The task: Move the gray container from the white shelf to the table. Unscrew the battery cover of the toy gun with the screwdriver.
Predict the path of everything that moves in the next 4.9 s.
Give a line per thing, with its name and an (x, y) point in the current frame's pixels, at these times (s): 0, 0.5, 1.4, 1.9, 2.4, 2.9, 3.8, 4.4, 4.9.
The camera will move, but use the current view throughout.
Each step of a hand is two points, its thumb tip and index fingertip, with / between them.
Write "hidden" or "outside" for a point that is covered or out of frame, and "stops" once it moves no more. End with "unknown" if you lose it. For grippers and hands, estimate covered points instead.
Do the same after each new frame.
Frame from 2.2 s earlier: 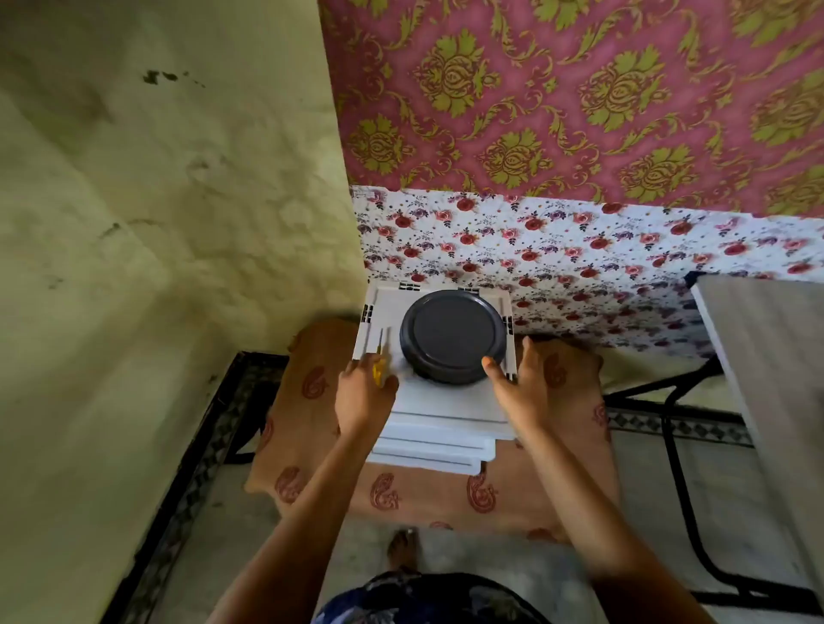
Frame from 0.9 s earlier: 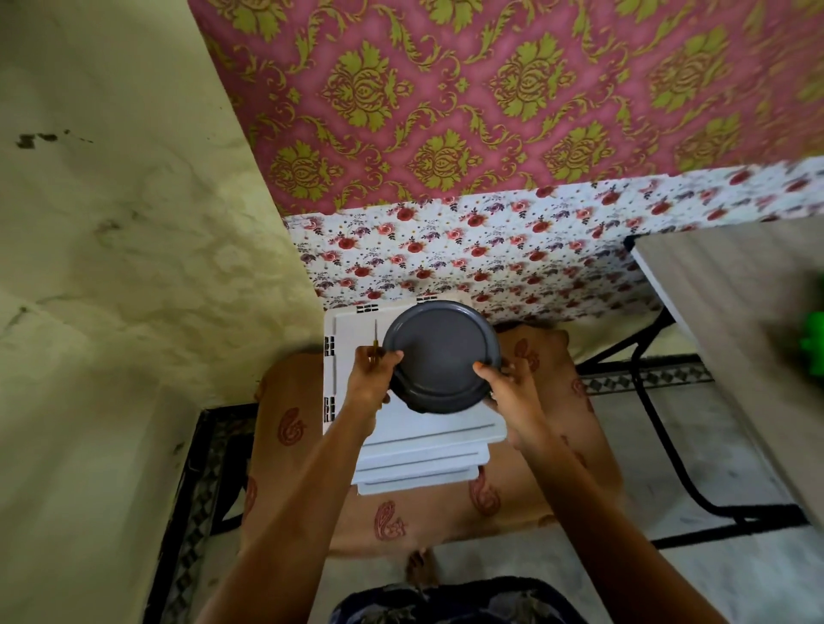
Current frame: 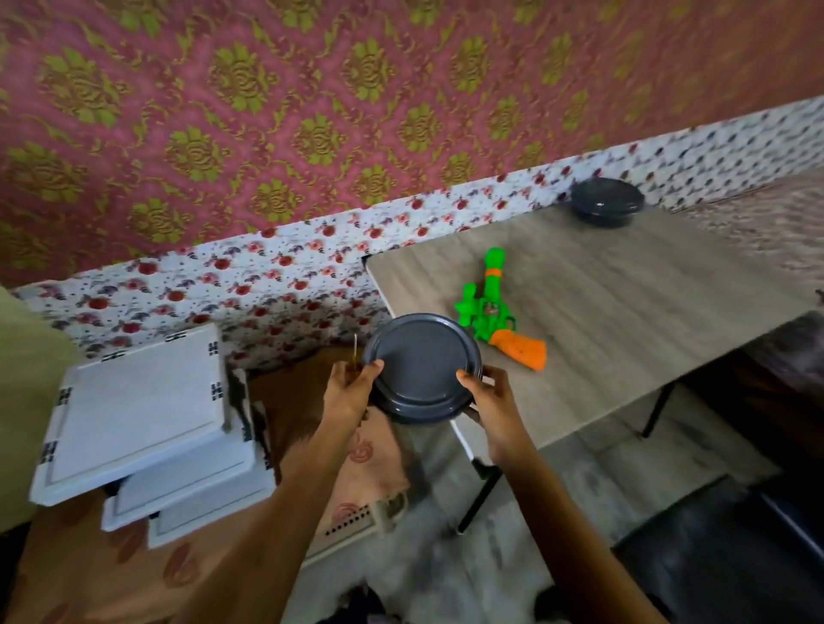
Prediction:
small round gray lidded container: (422, 367) (500, 329) (547, 246) (592, 219) (561, 207) (561, 209) (602, 234) stops
yellow-handled screwdriver: (354, 360) (437, 327) (492, 261) (542, 239) (522, 221) (518, 232) (602, 302) (507, 332) (478, 326)
left hand: (379, 357)/(364, 370) (460, 324)/(447, 331) (509, 257)/(500, 266) (555, 237)/(550, 244) (532, 220)/(528, 225) (525, 226)/(523, 236) (597, 315)/(610, 303) (520, 324)/(509, 336) (504, 323)/(478, 331)
right hand: (458, 371)/(471, 367) (532, 333)/(541, 332) (564, 253)/(563, 255) (600, 228)/(596, 228) (571, 218)/(570, 214) (572, 225)/(572, 223) (626, 309)/(615, 292) (566, 324)/(553, 308) (543, 319)/(532, 303)

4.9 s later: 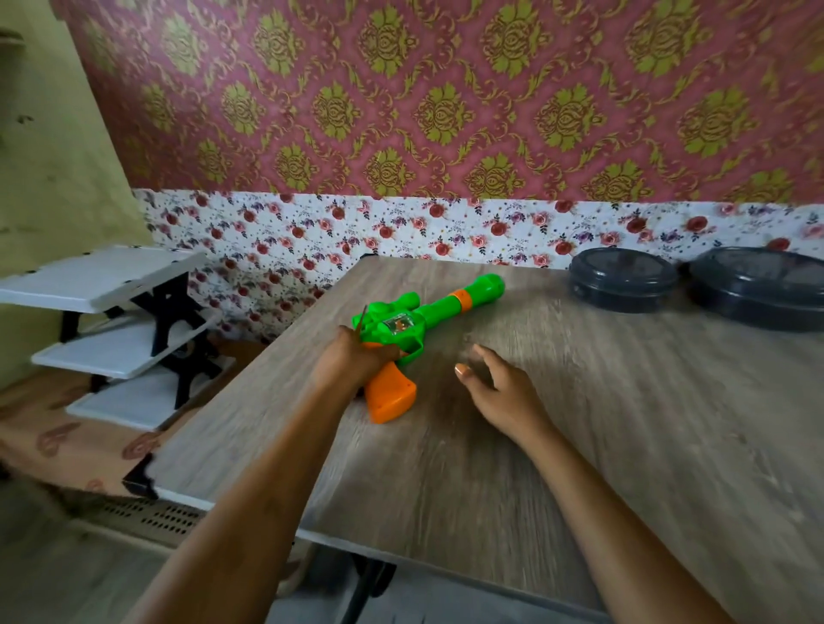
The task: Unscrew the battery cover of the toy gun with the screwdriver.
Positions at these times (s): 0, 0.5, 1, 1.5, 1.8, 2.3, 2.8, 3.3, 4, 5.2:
yellow-handled screwdriver: (358, 327) (471, 332) (556, 322) (526, 332) (517, 353) (559, 403) (568, 408) (594, 417) (595, 396) (591, 409)
green and orange toy gun: (404, 324) (541, 320) (632, 321) (650, 315) stops
orange battery cover: (388, 391) (510, 450) (596, 438) (595, 421) stops
left hand: (402, 346)/(366, 341) (525, 379)/(475, 329) (602, 363)/(564, 320) (531, 357)/(528, 323) (520, 359)/(501, 335) (556, 399)/(534, 338) (571, 407)/(566, 350) (569, 412)/(602, 361) (574, 380)/(567, 356) (589, 385)/(557, 373)
right hand: (457, 364)/(471, 343) (548, 369)/(525, 373) (595, 398)/(589, 367) (598, 395)/(591, 366) (596, 394)/(584, 376) (598, 398)/(590, 377) (599, 396)/(587, 376) (599, 395)/(588, 377) (606, 399)/(587, 379) (600, 393)/(588, 374)

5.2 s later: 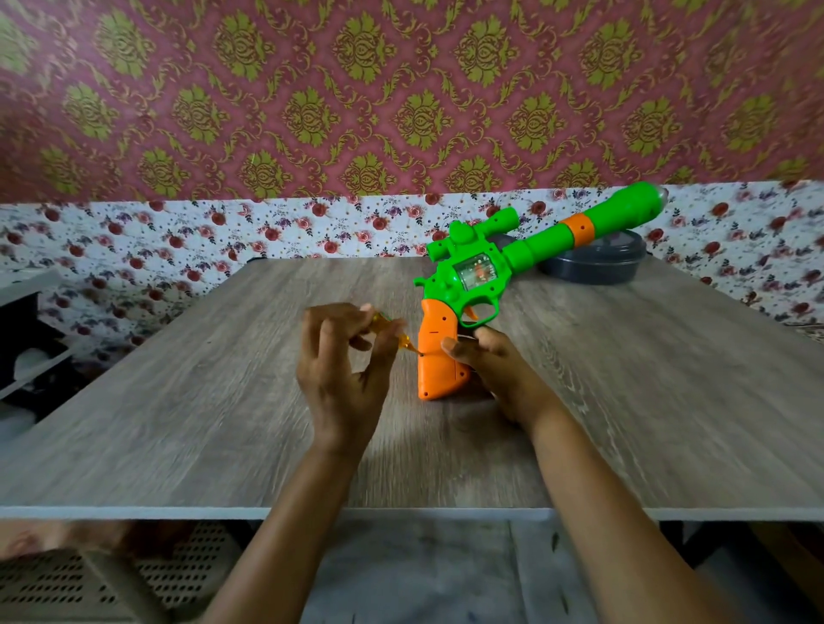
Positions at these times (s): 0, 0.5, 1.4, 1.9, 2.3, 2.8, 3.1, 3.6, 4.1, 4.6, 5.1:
yellow-handled screwdriver: (398, 336) (395, 329) (388, 338) (398, 332) (404, 327) (405, 324) (406, 329) (404, 317) (423, 276) (423, 283) (415, 289)
green and orange toy gun: (478, 272) (474, 272) (473, 272) (473, 273) (474, 273) (473, 272) (472, 273) (472, 273) (475, 237) (474, 241) (477, 244)
orange battery cover: (436, 365) (435, 367) (435, 366) (434, 367) (434, 366) (433, 366) (433, 368) (432, 369) (447, 329) stops
left hand: (393, 315)/(368, 311) (389, 317)/(371, 307) (409, 325)/(373, 312) (388, 321)/(378, 312) (385, 322)/(386, 301) (390, 306)/(385, 295) (436, 326)/(406, 316) (410, 320)/(418, 281) (450, 281)/(422, 258) (421, 280)/(423, 252) (433, 286)/(422, 277)
right hand: (442, 340)/(436, 328) (441, 342)/(435, 330) (439, 343)/(433, 330) (441, 343)/(435, 333) (440, 342)/(434, 332) (436, 341)/(430, 332) (437, 345)/(432, 333) (438, 343)/(434, 331) (451, 308)/(443, 295) stops

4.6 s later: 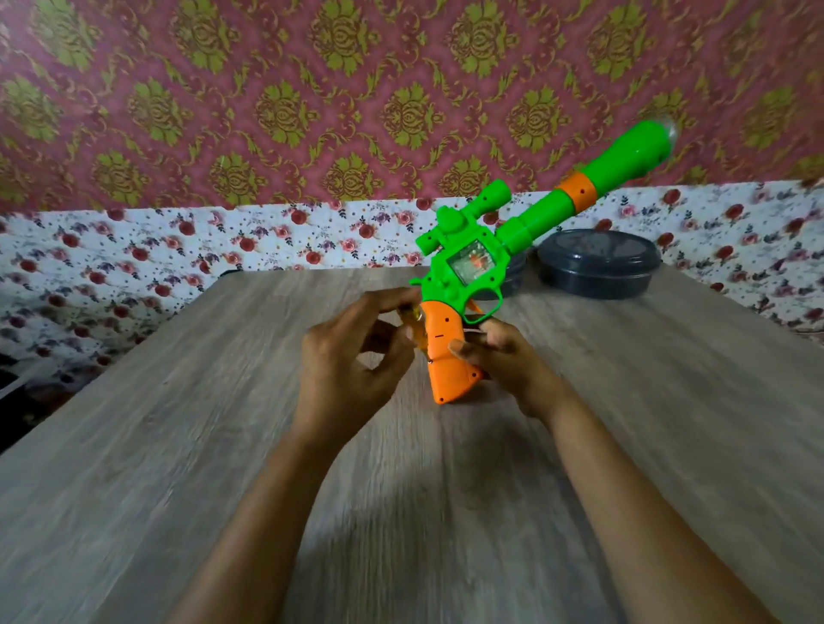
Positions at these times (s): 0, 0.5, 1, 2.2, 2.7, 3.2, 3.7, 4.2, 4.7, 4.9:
yellow-handled screwdriver: (415, 328) (404, 335) (403, 343) (413, 328) (409, 334) (421, 327) (414, 339) (409, 336) (423, 327) (410, 338)
left hand: (412, 324)/(414, 290) (427, 331)/(414, 319) (437, 341)/(403, 336) (423, 324)/(428, 295) (433, 334)/(402, 314) (420, 323)/(422, 285) (418, 323)/(423, 302) (436, 338)/(404, 321) (411, 320)/(418, 282) (431, 332)/(403, 321)

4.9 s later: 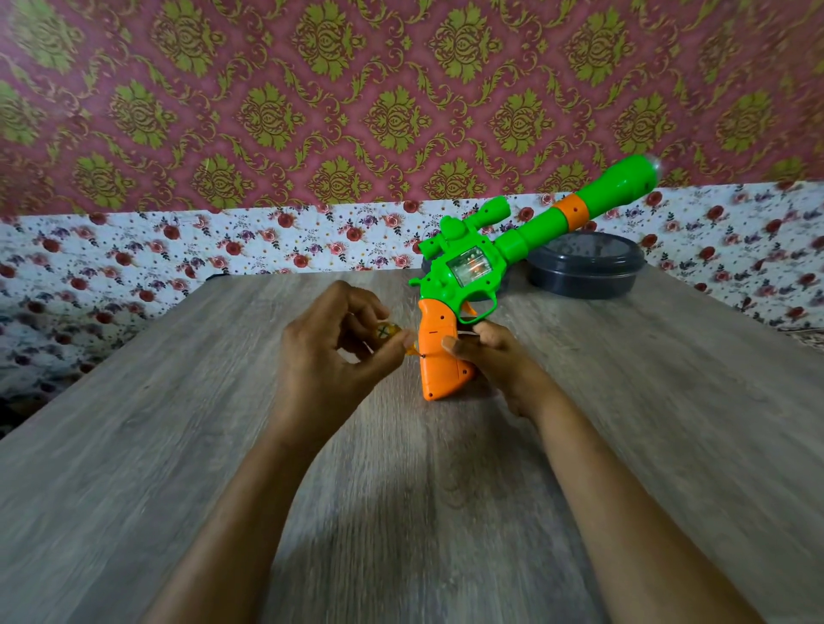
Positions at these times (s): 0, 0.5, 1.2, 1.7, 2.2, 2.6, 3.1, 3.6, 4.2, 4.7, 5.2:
left hand: (413, 329)/(384, 318) (387, 322)/(408, 284) (414, 326)/(391, 307) (421, 331)/(399, 307) (405, 317)/(392, 299) (407, 326)/(403, 301) (425, 336)/(391, 312) (397, 332)/(414, 309) (412, 321)/(363, 314) (375, 325)/(396, 278) (375, 302)/(358, 290)

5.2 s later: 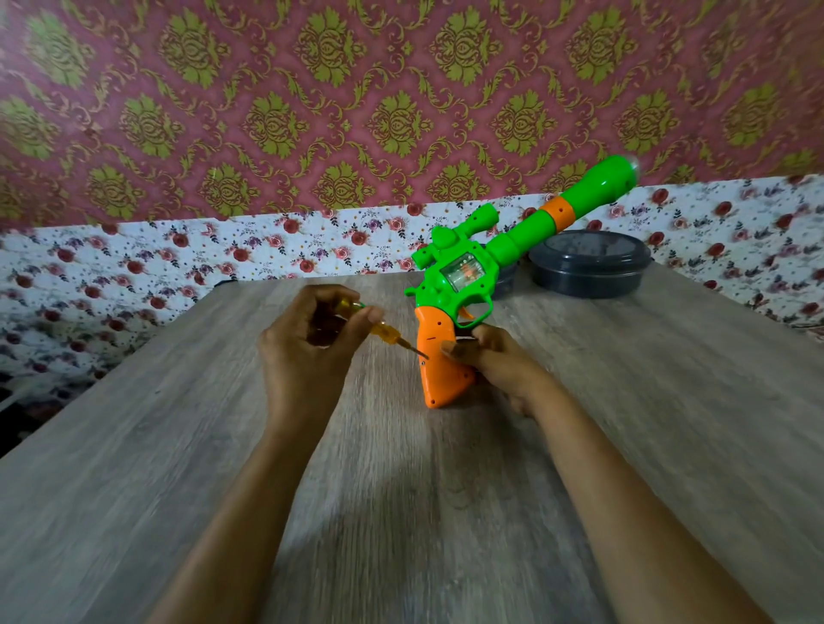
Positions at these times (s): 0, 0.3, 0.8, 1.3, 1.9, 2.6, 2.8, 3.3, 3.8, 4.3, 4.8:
yellow-handled screwdriver: (381, 329) (315, 391) (390, 443) (366, 433) (294, 354) (290, 350) (292, 354) (244, 304) (368, 360) (373, 368) (320, 360)
green and orange toy gun: (463, 272) (462, 270) (370, 281) (381, 268) (396, 284) (418, 279) (428, 279) (425, 273) (444, 281) (460, 291) (455, 297)
orange battery cover: (440, 372) (441, 371) (404, 353) (412, 363) (394, 392) (410, 379) (414, 375) (411, 373) (419, 377) (401, 373) (351, 366)
left hand: (376, 306)/(359, 294) (291, 296)/(301, 318) (395, 363)/(413, 360) (405, 380)/(410, 376) (297, 371)/(294, 368) (291, 365)/(295, 358) (291, 365)/(298, 358) (260, 309)/(269, 308) (405, 364)/(392, 364) (406, 377)/(381, 386) (332, 369)/(340, 358)
right hand: (437, 345)/(430, 329) (436, 344)/(431, 326) (402, 356)/(410, 328) (409, 352)/(419, 335) (388, 364)/(384, 354) (406, 349)/(402, 340) (411, 346)/(410, 337) (409, 344)/(407, 333) (413, 358)/(411, 349) (414, 361)/(415, 353) (416, 365)/(418, 362)

